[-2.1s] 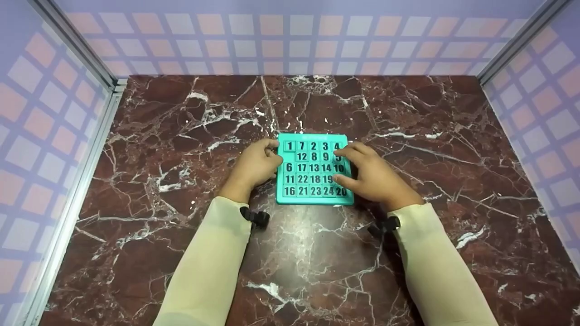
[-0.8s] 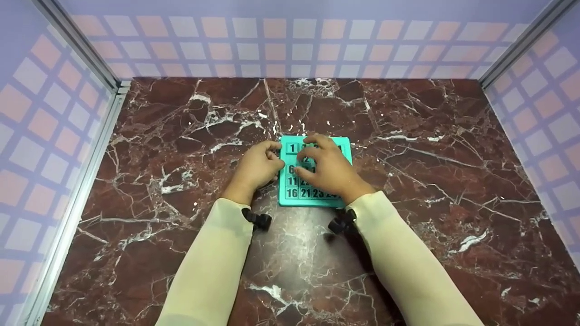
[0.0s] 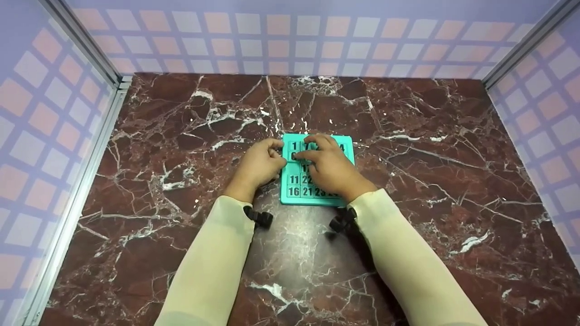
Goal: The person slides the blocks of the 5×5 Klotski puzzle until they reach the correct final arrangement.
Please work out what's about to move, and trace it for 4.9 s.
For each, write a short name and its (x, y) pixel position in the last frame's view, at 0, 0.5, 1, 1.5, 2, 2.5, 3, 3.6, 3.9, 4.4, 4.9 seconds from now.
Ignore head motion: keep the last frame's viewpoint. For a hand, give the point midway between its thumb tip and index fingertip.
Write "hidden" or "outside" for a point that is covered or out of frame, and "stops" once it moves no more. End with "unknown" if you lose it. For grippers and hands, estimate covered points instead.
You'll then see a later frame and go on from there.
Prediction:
teal number 11 tile: (294, 179) (294, 179) (294, 175) (293, 167) stops
teal number 16 tile: (294, 191) (294, 191) (294, 191) (294, 191) (293, 191) (293, 180) stops
teal number 21 tile: (307, 191) (307, 191) (307, 191) (307, 191) (307, 191) (307, 191) (307, 191) (306, 191) (299, 191) (294, 191) (294, 190)
right hand: (300, 156) (307, 168) (305, 172) (302, 168) (303, 191) (302, 182) (306, 182) (310, 190) (304, 191) (301, 191) (312, 181)

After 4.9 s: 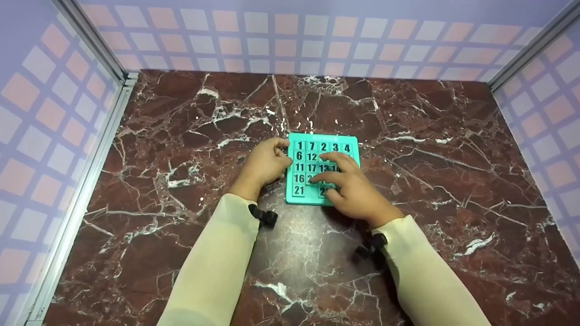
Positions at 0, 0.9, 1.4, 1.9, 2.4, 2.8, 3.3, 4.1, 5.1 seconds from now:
teal number 22 tile: (312, 179) (312, 179) (311, 187) stops
teal number 17 tile: (312, 168) (312, 168) (312, 168) (312, 168) (312, 168) (312, 168) (312, 168) (311, 179) (312, 180)
right hand: (318, 181) (320, 178) (320, 184) (319, 188) (318, 185) (317, 176) (316, 168) (315, 177) (315, 160)

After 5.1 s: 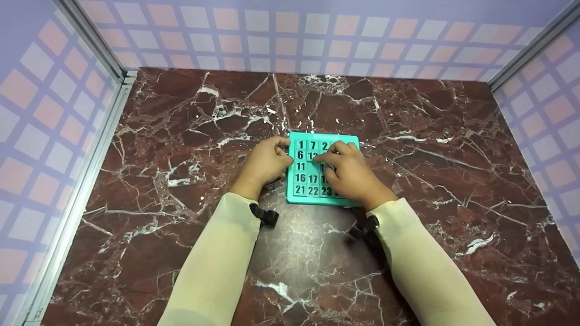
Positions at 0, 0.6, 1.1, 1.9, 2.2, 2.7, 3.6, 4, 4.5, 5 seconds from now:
right hand: (316, 159) (317, 157) (318, 164) (318, 156) (317, 149) (316, 148) (317, 156) (325, 147) (325, 147) (316, 148)

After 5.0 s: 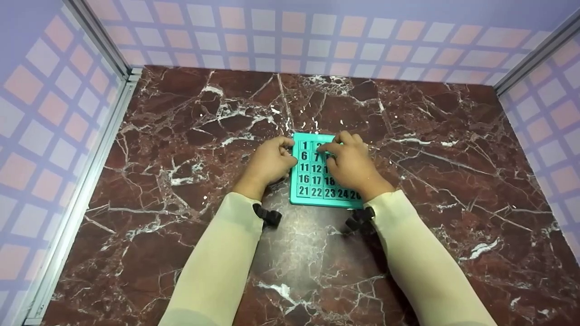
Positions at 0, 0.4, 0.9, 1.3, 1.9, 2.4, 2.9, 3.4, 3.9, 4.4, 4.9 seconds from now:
teal number 3 tile: hidden hidden hidden (341, 148) (339, 147) (329, 147) stops
teal number 4 tile: hidden hidden hidden hidden hidden hidden hidden (353, 148) (349, 148) (340, 148) (340, 148)
right hand: (320, 150) (318, 150) (329, 148) (336, 148) (335, 148) (328, 148) (341, 146) (354, 147) (349, 149) (343, 151) (352, 151)

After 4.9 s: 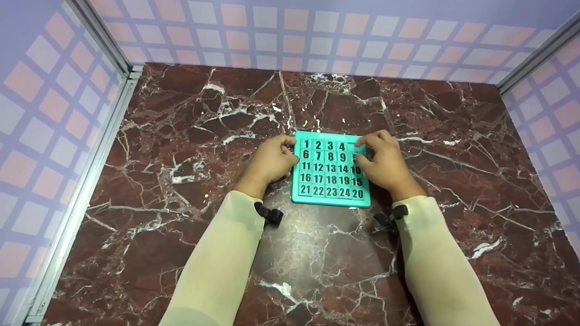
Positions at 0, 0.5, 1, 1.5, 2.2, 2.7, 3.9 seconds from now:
right hand: (354, 149) (357, 152) (357, 148) (356, 153) (356, 160) (357, 157) (359, 164)

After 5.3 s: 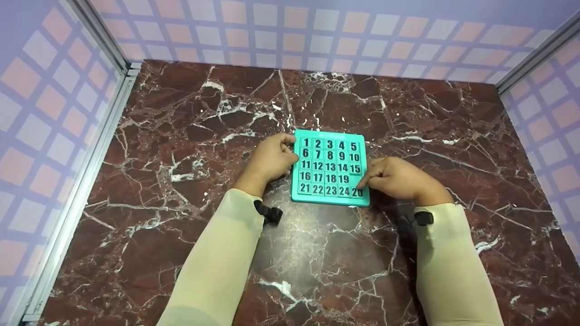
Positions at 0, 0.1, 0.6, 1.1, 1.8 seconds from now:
teal number 20 tile: (357, 192) (357, 190) (356, 182) stops

